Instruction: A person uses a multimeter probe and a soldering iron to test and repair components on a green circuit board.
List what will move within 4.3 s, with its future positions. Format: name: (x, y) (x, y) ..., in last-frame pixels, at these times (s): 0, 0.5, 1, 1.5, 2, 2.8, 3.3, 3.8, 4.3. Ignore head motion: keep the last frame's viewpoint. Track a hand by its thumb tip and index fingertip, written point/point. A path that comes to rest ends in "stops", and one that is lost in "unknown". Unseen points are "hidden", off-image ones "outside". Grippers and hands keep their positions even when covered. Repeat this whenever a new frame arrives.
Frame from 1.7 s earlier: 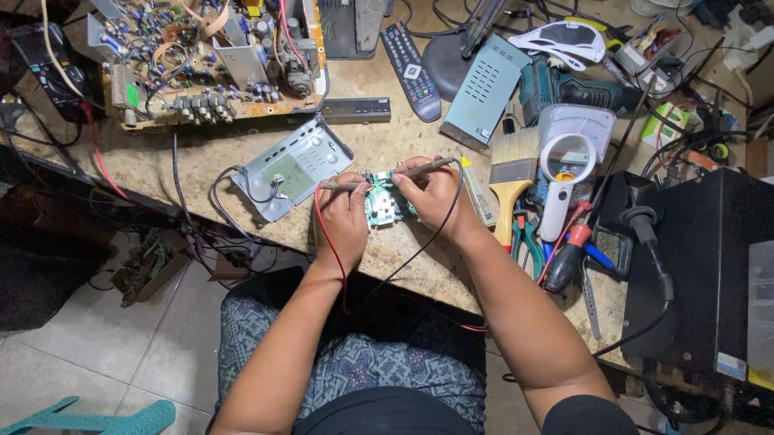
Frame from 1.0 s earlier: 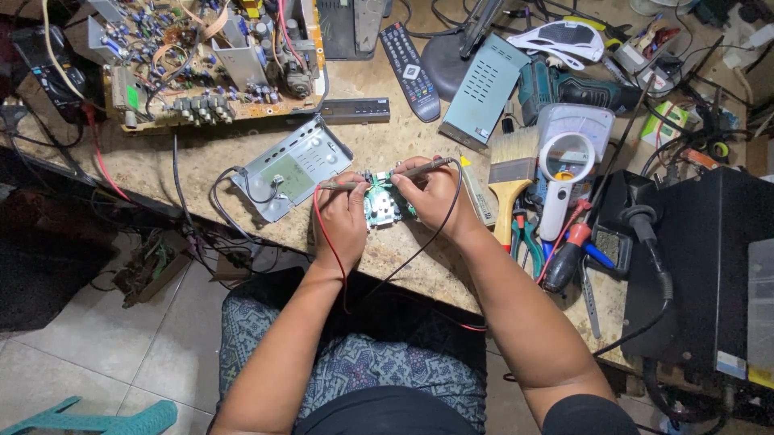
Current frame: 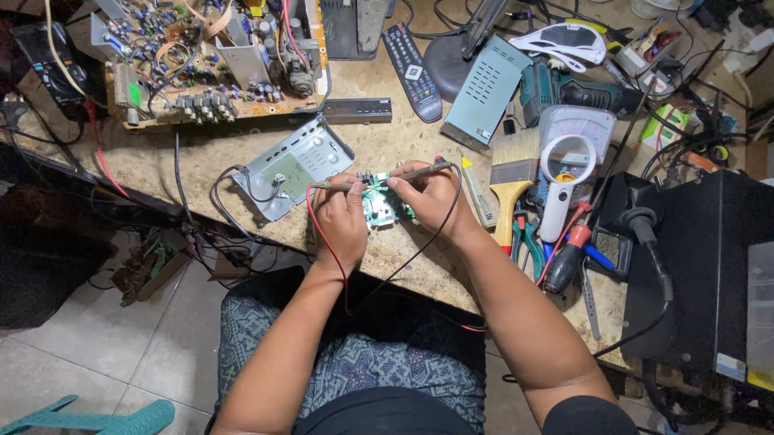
multimeter probe with red lead: (336, 186) (336, 186) (339, 184) (336, 186) (337, 185) (349, 192) stops
multimeter probe with black lead: (422, 173) (420, 172) (420, 174) (420, 172) (418, 175) (443, 161) (435, 165) stops
left hand: (359, 183)/(359, 189) (357, 184)/(359, 191) (357, 182)/(358, 190) (354, 184)/(357, 191) (355, 182)/(357, 192) (371, 185)/(372, 186) stops
right hand: (394, 184)/(392, 178) (391, 183)/(390, 176) (389, 185)/(386, 179) (391, 184)/(388, 178) (387, 185)/(385, 177) (418, 167)/(414, 167) (409, 171)/(408, 172) stops

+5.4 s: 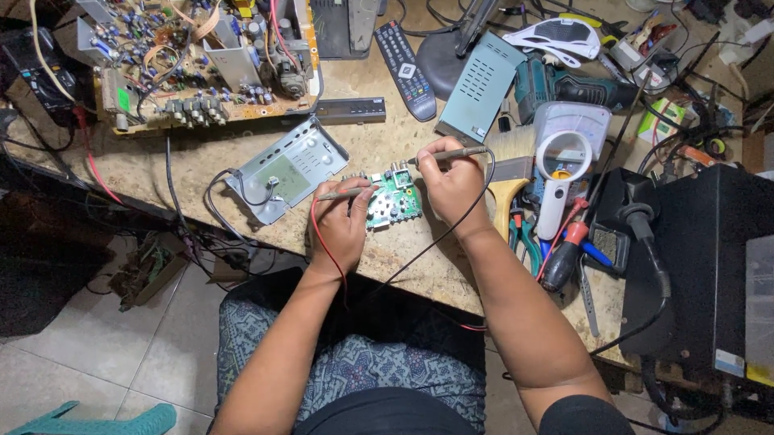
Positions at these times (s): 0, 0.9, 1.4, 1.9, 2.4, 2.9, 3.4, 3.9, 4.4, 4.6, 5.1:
multimeter probe with red lead: (342, 195) (350, 194) (350, 195) (350, 196) (350, 195) (344, 193) (332, 190) (335, 189) (339, 197) (347, 202) (374, 203)
multimeter probe with black lead: (452, 153) (429, 169) (428, 169) (426, 169) (426, 170) (428, 167) (423, 169) (421, 169) (478, 142) (491, 133) (449, 148)
small green circuit board: (386, 201) (385, 201) (385, 200) (386, 201) (387, 201) (385, 201) (379, 202) (378, 202) (388, 201) (391, 200) (400, 195)
left hand: (370, 188)/(372, 187) (374, 191)/(373, 191) (374, 192)/(373, 192) (376, 191)/(375, 190) (378, 191)/(376, 191) (372, 189)/(373, 191) (359, 188)/(363, 193) (361, 188)/(363, 196) (365, 189)/(369, 187) (376, 193)/(379, 185) (400, 199)/(399, 194)
right hand: (425, 155)/(422, 157) (403, 184)/(404, 179) (402, 182)/(403, 179) (402, 181)/(403, 180) (404, 182)/(405, 181) (403, 179)/(405, 180) (397, 182)/(397, 181) (396, 183)/(397, 182) (443, 137)/(438, 140) (463, 129)/(460, 120) (424, 171)/(423, 179)

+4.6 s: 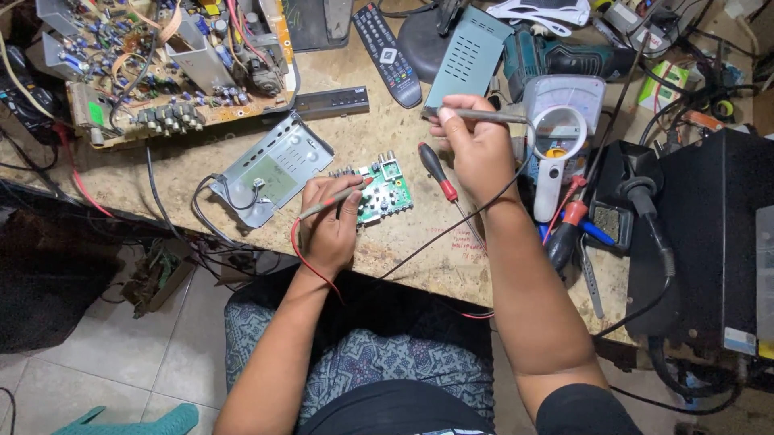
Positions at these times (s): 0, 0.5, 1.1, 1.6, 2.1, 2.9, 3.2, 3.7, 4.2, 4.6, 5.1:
multimeter probe with red lead: (331, 199) (359, 199) (364, 200) (365, 200) (362, 197) (367, 199) stops
multimeter probe with black lead: (476, 115) (435, 134) (428, 139) stops
small green circuit board: (376, 195) (386, 188) (387, 188) (385, 185) stops
left hand: (360, 188)/(363, 180) (386, 192)/(384, 187) stops
right hand: (446, 114)/(443, 104) (411, 160)/(411, 168) (413, 165)/(414, 170) (409, 169)/(413, 173) (404, 169)/(409, 171) (410, 166)/(410, 171) stops

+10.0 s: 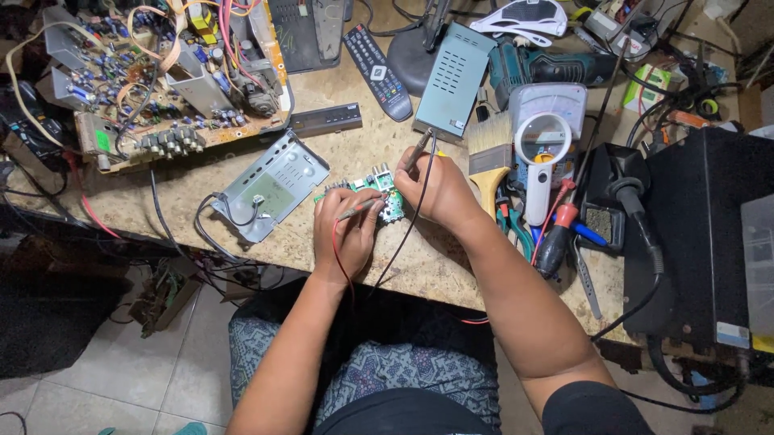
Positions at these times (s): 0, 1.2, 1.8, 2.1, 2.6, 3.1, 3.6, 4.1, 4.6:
multimeter probe with red lead: (359, 208) (356, 208) (358, 209) (362, 210) (359, 201) (359, 201) (348, 201) stops
left hand: (380, 201)/(379, 194) (380, 202)/(379, 196) (382, 203)/(380, 197) (383, 203)/(380, 198) (383, 198)/(378, 197) (383, 198)/(378, 199) (375, 193)/(374, 190) (366, 193)/(361, 186) (372, 192)/(368, 191)
right hand: (400, 176)/(402, 179) (404, 174)/(406, 180) (403, 174)/(406, 179) (400, 177)/(405, 180) (397, 183)/(401, 182) (395, 181)/(400, 182) (397, 174)/(398, 175) (399, 164)/(397, 160) (400, 165)/(400, 168)

